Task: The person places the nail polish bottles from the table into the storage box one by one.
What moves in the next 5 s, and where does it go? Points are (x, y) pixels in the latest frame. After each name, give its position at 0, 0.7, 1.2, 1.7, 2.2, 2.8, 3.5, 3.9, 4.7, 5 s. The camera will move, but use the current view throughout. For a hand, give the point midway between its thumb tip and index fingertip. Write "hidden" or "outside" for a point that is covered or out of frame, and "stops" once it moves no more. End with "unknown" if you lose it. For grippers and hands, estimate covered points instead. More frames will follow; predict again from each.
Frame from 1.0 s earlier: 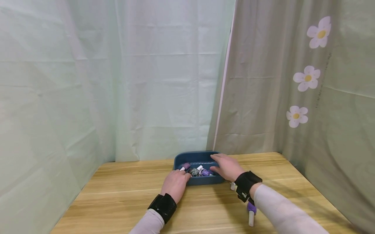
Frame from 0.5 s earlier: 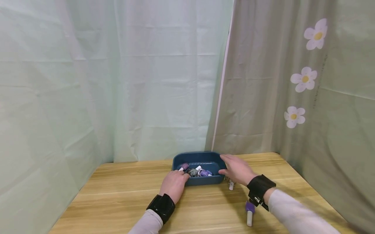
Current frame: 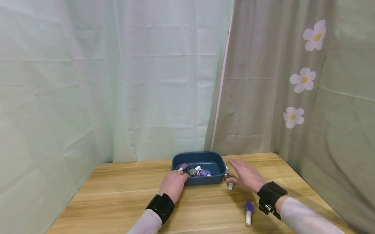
dark glitter nail polish bottle: (231, 183) (231, 183) (232, 182) (232, 182) (231, 182) (233, 182) (234, 183) (230, 176) (219, 168) (217, 167)
right hand: (221, 171) (224, 181) (223, 184) (223, 185) (224, 186) (225, 185) (226, 185) (222, 178) (211, 170) (209, 168)

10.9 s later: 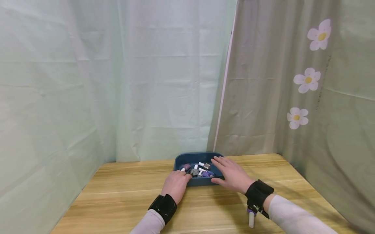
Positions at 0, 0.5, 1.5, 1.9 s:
right hand: (206, 171) (210, 176) (222, 192) (226, 199)

